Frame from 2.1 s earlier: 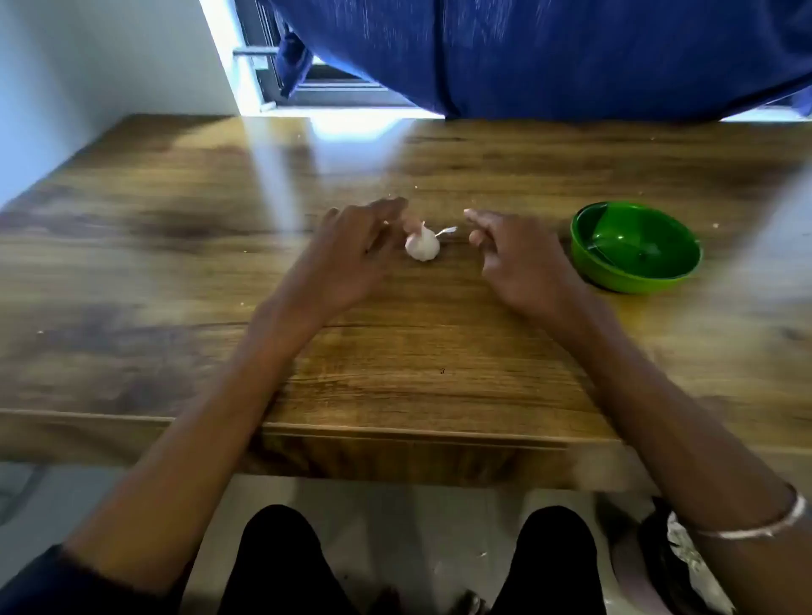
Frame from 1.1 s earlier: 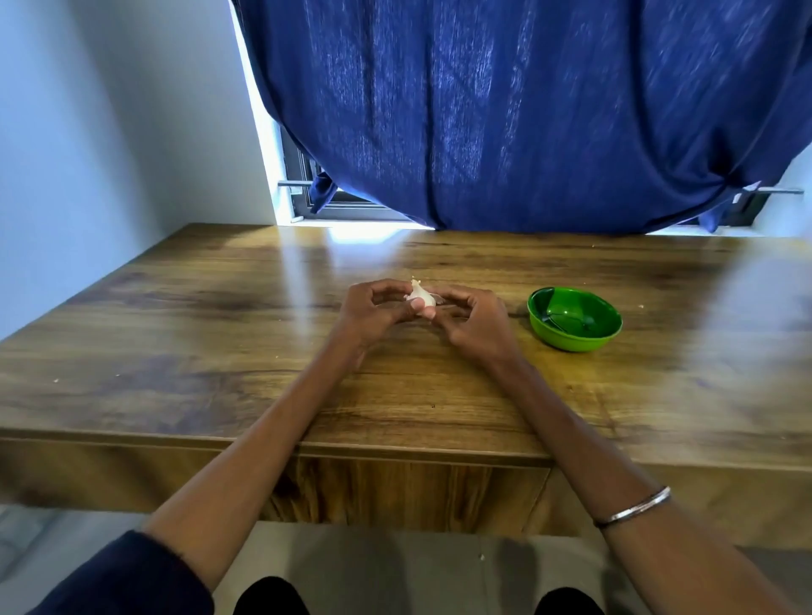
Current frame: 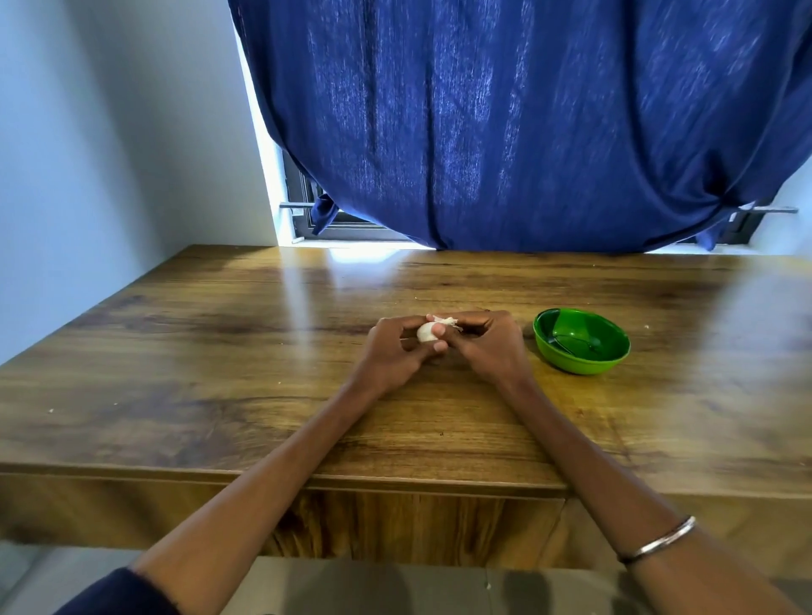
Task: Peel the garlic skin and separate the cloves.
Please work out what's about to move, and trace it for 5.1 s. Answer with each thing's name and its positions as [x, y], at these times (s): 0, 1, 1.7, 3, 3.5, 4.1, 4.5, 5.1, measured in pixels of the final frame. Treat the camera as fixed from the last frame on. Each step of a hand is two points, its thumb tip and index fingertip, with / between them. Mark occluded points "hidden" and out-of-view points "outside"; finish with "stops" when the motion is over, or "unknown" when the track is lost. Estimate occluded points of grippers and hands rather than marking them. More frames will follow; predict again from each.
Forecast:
large piece of papery garlic skin: hidden [454, 338] [454, 372] stops
left hand: [442, 346]/[440, 322] [435, 338]/[425, 322] [429, 332]/[432, 309] [444, 347]/[423, 311] [434, 338]/[432, 313] [439, 338]/[430, 320] [436, 342]/[429, 325] [428, 334]/[434, 319]
right hand: [434, 329]/[438, 313] [454, 315]/[446, 304] [446, 316]/[444, 307] [442, 318]/[435, 314] [451, 318]/[442, 311] [439, 315]/[431, 310] [442, 318]/[431, 319] [447, 317]/[442, 305]

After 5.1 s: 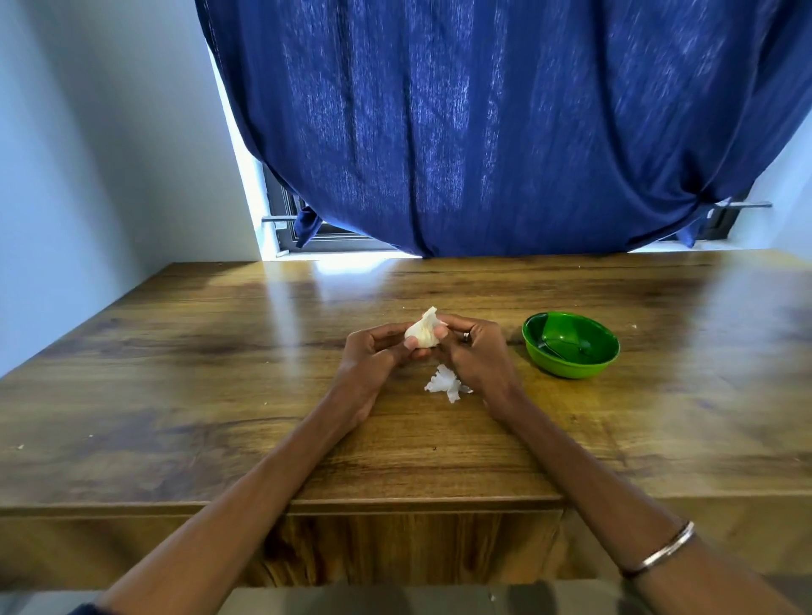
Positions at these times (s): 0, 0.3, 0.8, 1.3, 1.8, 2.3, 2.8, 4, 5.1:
right hand: [435, 326]/[430, 314] [421, 329]/[418, 319] [429, 332]/[427, 323] [439, 336]/[435, 316] [417, 329]/[415, 339] [433, 338]/[425, 327] [457, 344]/[436, 305] [435, 333]/[434, 324] [421, 324]/[411, 320]

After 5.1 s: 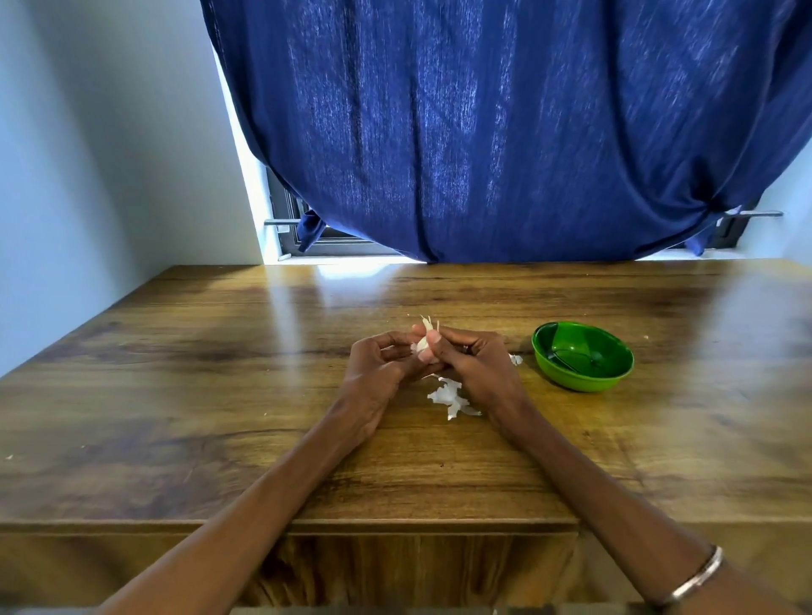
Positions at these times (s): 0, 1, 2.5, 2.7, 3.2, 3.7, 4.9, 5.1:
left hand: [435, 355]/[429, 341] [427, 357]/[427, 338] [416, 342]/[408, 327] [442, 337]/[420, 328] [416, 347]/[408, 334] [429, 343]/[421, 325] [431, 359]/[425, 343] [425, 358]/[420, 341]
right hand: [427, 334]/[417, 329] [448, 336]/[428, 331] [441, 335]/[438, 320] [425, 342]/[425, 324] [448, 339]/[440, 332] [432, 337]/[430, 321] [430, 345]/[431, 332] [437, 345]/[434, 333]

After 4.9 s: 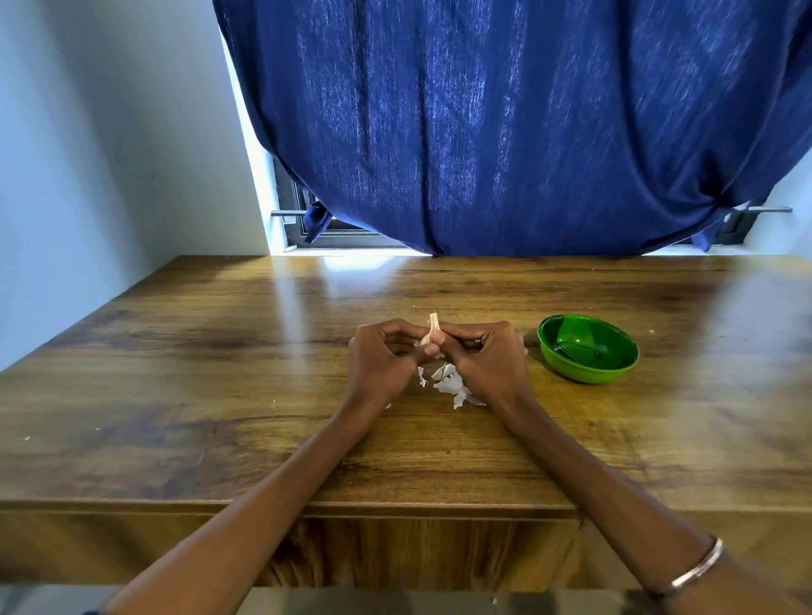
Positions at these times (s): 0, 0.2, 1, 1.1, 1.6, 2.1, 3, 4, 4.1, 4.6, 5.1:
left hand: [437, 349]/[431, 333] [432, 348]/[427, 331] [423, 338]/[416, 322] [423, 337]/[416, 322] [426, 335]/[417, 318] [436, 345]/[428, 329] [435, 338]/[428, 323] [431, 333]/[427, 315] [436, 335]/[428, 318] [431, 346]/[428, 337] [437, 341]/[429, 333]
right hand: [437, 336]/[437, 322] [444, 335]/[440, 324] [455, 327]/[445, 322] [456, 330]/[445, 323] [446, 322]/[439, 321] [438, 332]/[437, 327] [434, 327]/[433, 322] [443, 322]/[434, 314] [437, 327]/[432, 320] [438, 336]/[433, 337] [436, 340]/[435, 337]

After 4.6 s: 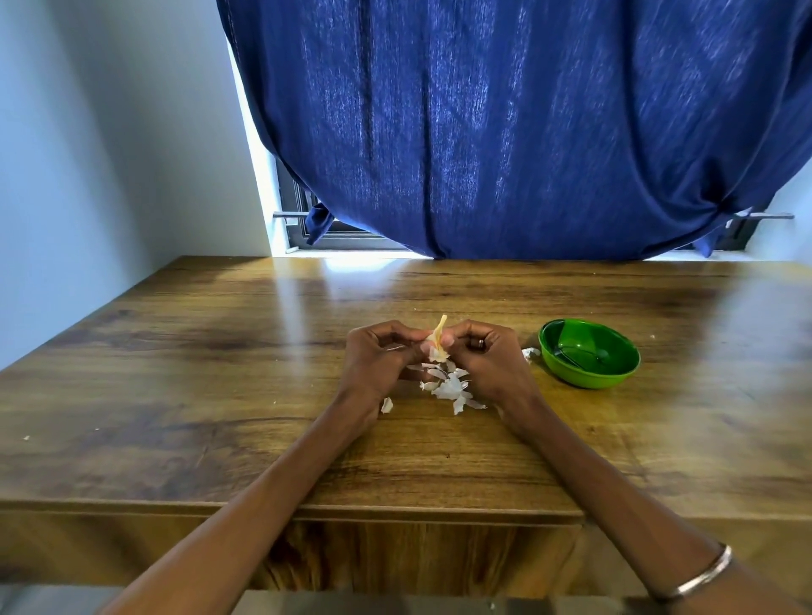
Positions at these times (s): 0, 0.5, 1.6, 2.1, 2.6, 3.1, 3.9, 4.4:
white garlic bulb: [438, 342] [434, 334] [428, 326] [436, 330] [433, 328] [434, 329] [440, 340] [428, 332]
left hand: [432, 349]/[429, 340] [438, 345]/[430, 336] [431, 336]/[425, 326] [438, 340]/[428, 329] [436, 335]/[429, 335] [435, 334]/[433, 333] [434, 328]/[438, 333] [421, 323]/[442, 326]
right hand: [439, 339]/[434, 340] [437, 343]/[436, 341] [471, 336]/[456, 297] [435, 336]/[435, 330] [443, 336]/[440, 326] [427, 339]/[434, 324] [449, 332]/[441, 328] [464, 326]/[453, 334]

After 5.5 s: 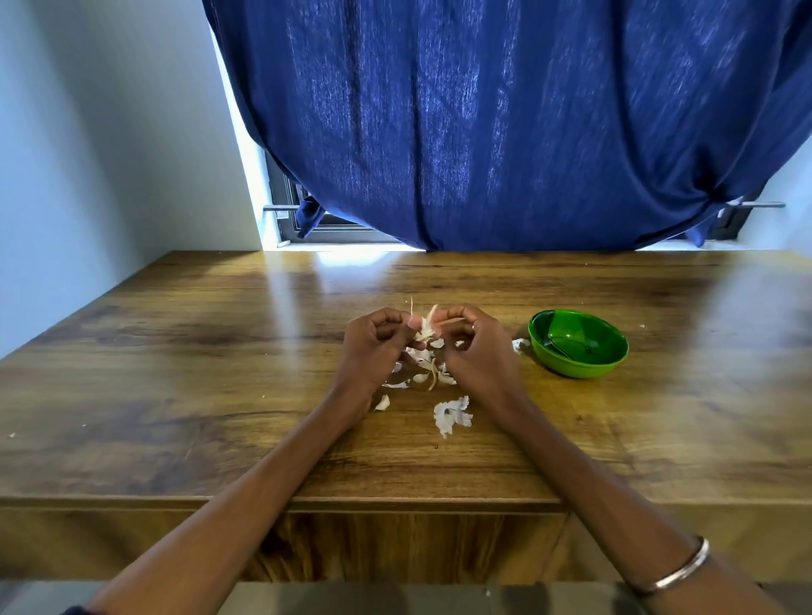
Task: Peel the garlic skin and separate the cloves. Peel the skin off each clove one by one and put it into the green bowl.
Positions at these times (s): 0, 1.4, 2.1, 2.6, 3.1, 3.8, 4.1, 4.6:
white garlic bulb: [426, 327] [416, 350] stops
large piece of papery garlic skin: [452, 415] [452, 415] [450, 381] stops
small garlic clove: [382, 402] [382, 402] [382, 402] [407, 358] [430, 317] [426, 312] [425, 313] [423, 302]
left hand: [418, 321]/[419, 325] [398, 319]/[401, 305] [352, 316]/[366, 314] [336, 367]/[364, 349] [409, 313]/[428, 296] [429, 309]/[425, 301] [429, 308]/[421, 294] [423, 296]/[417, 283]
right hand: [441, 335]/[433, 319] [473, 308]/[459, 288] [467, 368]/[454, 366] [391, 398]/[371, 399] [434, 326]/[432, 309] [427, 324]/[420, 314] [426, 318]/[420, 312] [424, 306]/[413, 301]

